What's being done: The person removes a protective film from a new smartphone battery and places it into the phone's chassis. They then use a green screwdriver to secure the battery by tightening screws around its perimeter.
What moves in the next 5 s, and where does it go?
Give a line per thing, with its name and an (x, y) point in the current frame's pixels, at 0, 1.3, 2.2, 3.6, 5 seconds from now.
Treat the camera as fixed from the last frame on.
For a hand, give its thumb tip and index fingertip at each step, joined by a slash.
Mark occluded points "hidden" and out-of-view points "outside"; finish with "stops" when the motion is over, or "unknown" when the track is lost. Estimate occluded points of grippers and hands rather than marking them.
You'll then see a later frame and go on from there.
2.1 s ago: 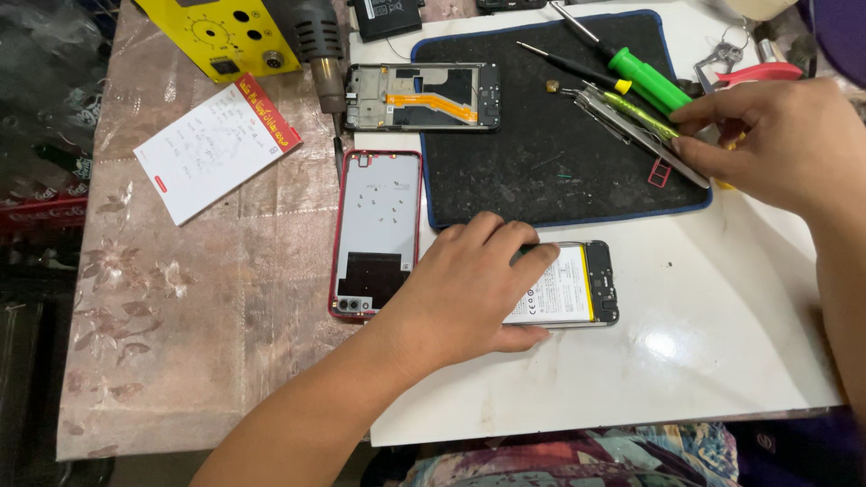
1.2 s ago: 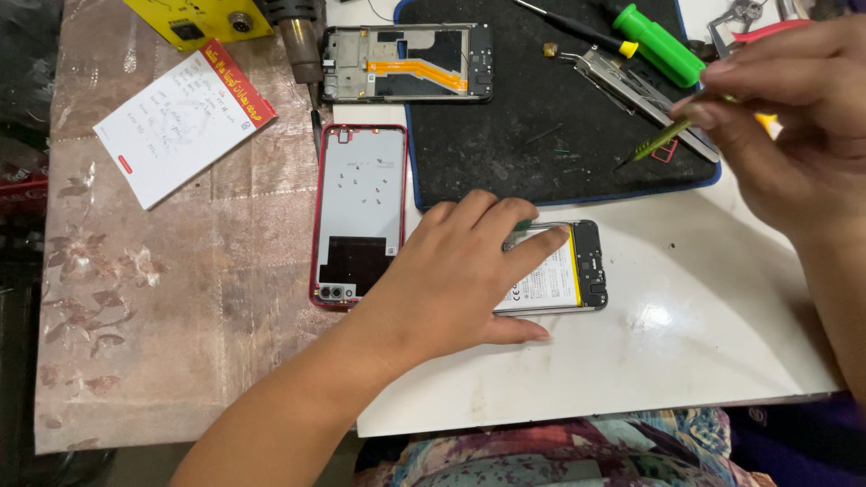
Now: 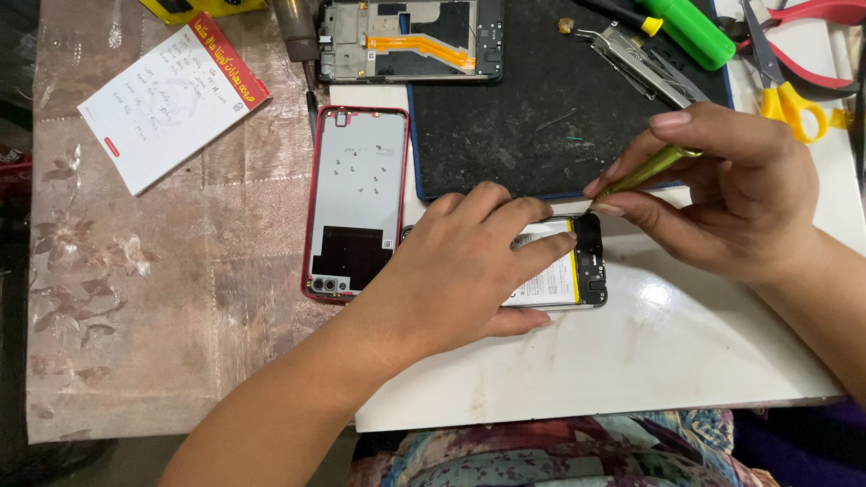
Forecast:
slim green precision screwdriver: (647, 170) (619, 197) (628, 200) (628, 194) (626, 204)
red phone back cover: (356, 203) (356, 203) (367, 205) (364, 178) (236, 224)
left hand: (539, 329)/(566, 244) (539, 327)/(566, 244) (432, 172)/(394, 135) (423, 209)/(445, 117) (288, 197)/(181, 171)
right hand: (619, 209)/(664, 128) (635, 194)/(638, 166) (644, 191)/(644, 168) (644, 194)/(647, 154) (631, 225)/(644, 183)

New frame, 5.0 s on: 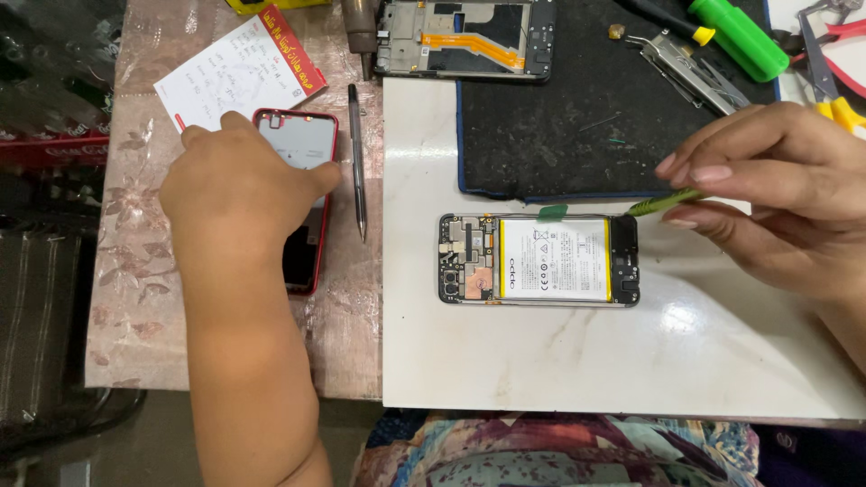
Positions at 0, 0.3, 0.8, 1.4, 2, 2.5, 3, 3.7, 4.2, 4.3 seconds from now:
slim green precision screwdriver: (668, 202) (670, 201) (671, 197) (672, 189) (658, 202) (659, 204) (702, 167) (712, 151) (698, 161) (700, 161)
red phone back cover: (287, 202) (321, 198) (334, 190) stops
ballpoint pen with black cap: (357, 162) (379, 156) stops
left hand: (337, 180)/(244, 149) (366, 173)/(270, 149) (353, 131)/(284, 125) (571, 243)/(591, 229) (579, 246)/(586, 233) (586, 248)/(587, 235) (590, 244)/(592, 227) (581, 230)/(605, 220) (604, 209)/(600, 199) (601, 205)/(599, 193)
right hand: (672, 224)/(689, 180) (673, 230)/(687, 184) (662, 232)/(689, 173) (678, 205)/(690, 144) (664, 216)/(669, 166) (668, 227)/(674, 171) (697, 187)/(729, 104) (697, 170)/(729, 89) (686, 183)/(705, 116) (686, 185)/(704, 117)

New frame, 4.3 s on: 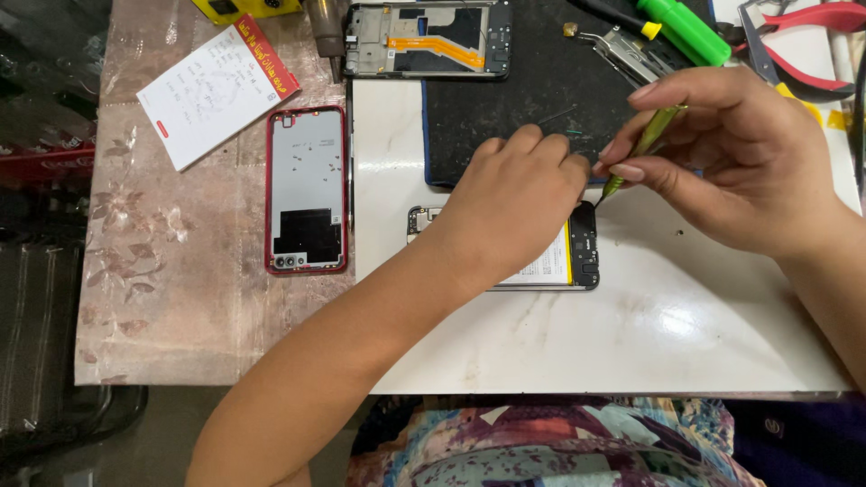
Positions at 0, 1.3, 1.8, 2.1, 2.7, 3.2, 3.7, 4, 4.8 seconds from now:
slim green precision screwdriver: (643, 145) (624, 172) (618, 190) stops
left hand: (564, 193)/(563, 182) (303, 190)/(303, 180) (550, 201)/(559, 191) (559, 218)/(577, 204) (562, 221)/(572, 207) (555, 312)/(573, 206) (551, 306)/(568, 207) (551, 307)/(572, 204) (555, 313)/(573, 208)
right hand: (633, 168)/(641, 104) (617, 190)/(624, 144) (617, 201)/(635, 160) (623, 210)/(631, 163) (621, 180)/(621, 160) (624, 181)/(628, 168) (630, 191)/(629, 150) (646, 188)/(636, 175) (646, 180)/(622, 154)

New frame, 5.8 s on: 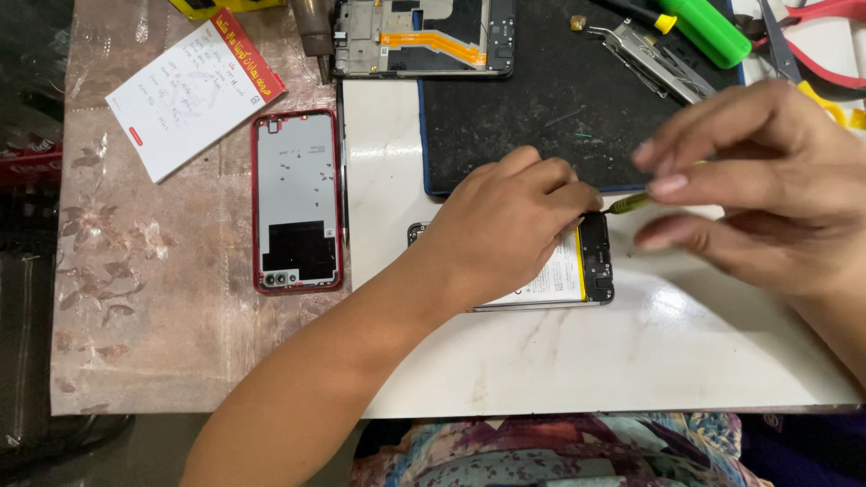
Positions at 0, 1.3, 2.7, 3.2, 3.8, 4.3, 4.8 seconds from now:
slim green precision screwdriver: (636, 202) (636, 194) (661, 185) (656, 203) (634, 219) (635, 236) (632, 234)
left hand: (573, 228)/(589, 206) (582, 223)/(591, 202) (590, 227)/(595, 207) (586, 225)/(590, 215) (547, 174)/(548, 168) (286, 200)/(291, 193) (490, 262)/(497, 225)
right hand: (647, 215)/(653, 182) (658, 209)/(652, 175) (652, 204)/(695, 132) (653, 225)/(663, 163) (625, 239)/(643, 190) (649, 258)/(667, 239) (641, 256)/(659, 224)

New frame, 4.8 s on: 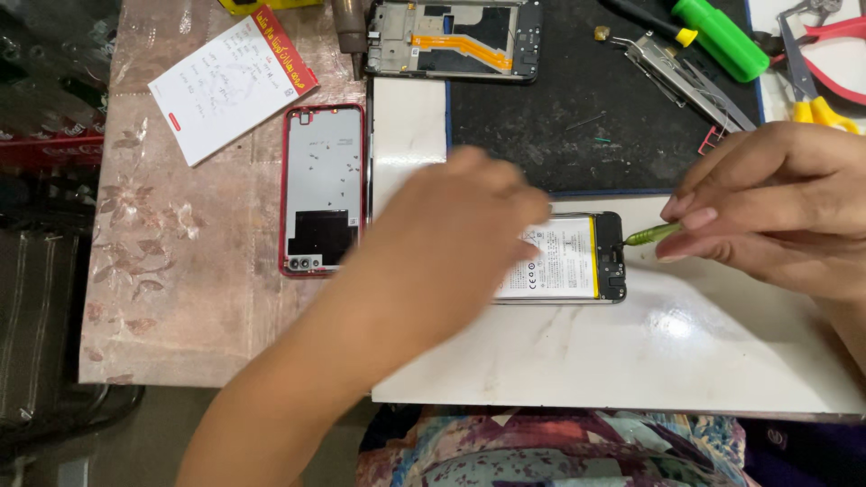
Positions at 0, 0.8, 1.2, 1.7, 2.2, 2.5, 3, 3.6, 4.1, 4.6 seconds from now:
left hand: (518, 253)/(526, 218) (611, 299)/(631, 221) (647, 263)/(665, 224) (652, 274)/(646, 229) (645, 281)/(641, 229) (639, 264)/(641, 229) (611, 253)/(616, 231) (602, 240)/(617, 233) (605, 231)/(615, 227) (561, 167)/(566, 169)
right hand: (666, 256)/(688, 223) (705, 237)/(681, 228) (682, 235)/(689, 215) (670, 260)/(684, 232) (667, 260)/(679, 237) (671, 271)/(670, 227) (688, 238)/(670, 215) (686, 246)/(678, 220) (662, 240)/(673, 196) (674, 240)/(706, 198)

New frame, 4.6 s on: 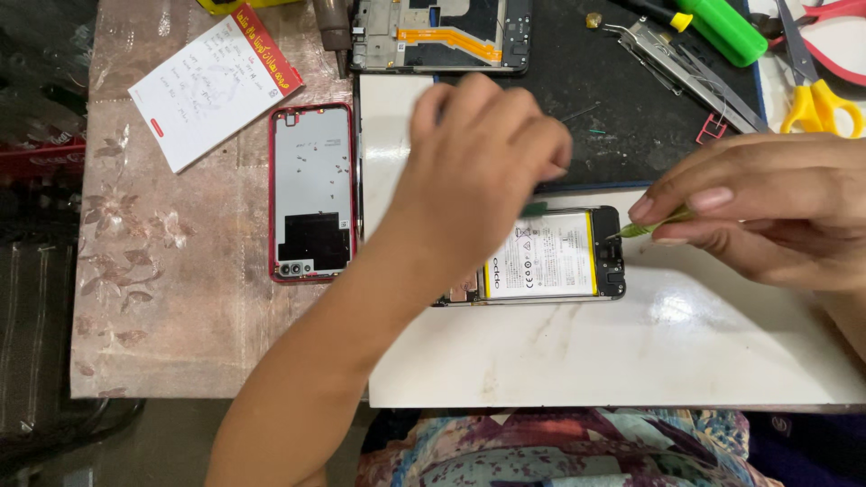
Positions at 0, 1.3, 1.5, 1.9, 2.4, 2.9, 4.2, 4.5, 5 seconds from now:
slim green precision screwdriver: (649, 225) (643, 231) (644, 228) (644, 230) (639, 238) (648, 238) (645, 243) (662, 234) (641, 238)
left hand: (547, 162)/(552, 163) (624, 259)/(630, 192) (635, 247)/(651, 171) (637, 246)/(666, 139) (647, 273)/(644, 186) (646, 259)/(660, 148) (637, 262)/(649, 166) (628, 274)/(638, 191) (584, 249)/(605, 231)
right hand: (667, 234)/(697, 191) (657, 245)/(672, 213) (675, 234)/(667, 206) (657, 270)/(665, 222) (666, 229)/(649, 214) (641, 285)/(656, 246) (652, 256)/(650, 220) (657, 245)/(658, 206) (649, 257)/(653, 218)

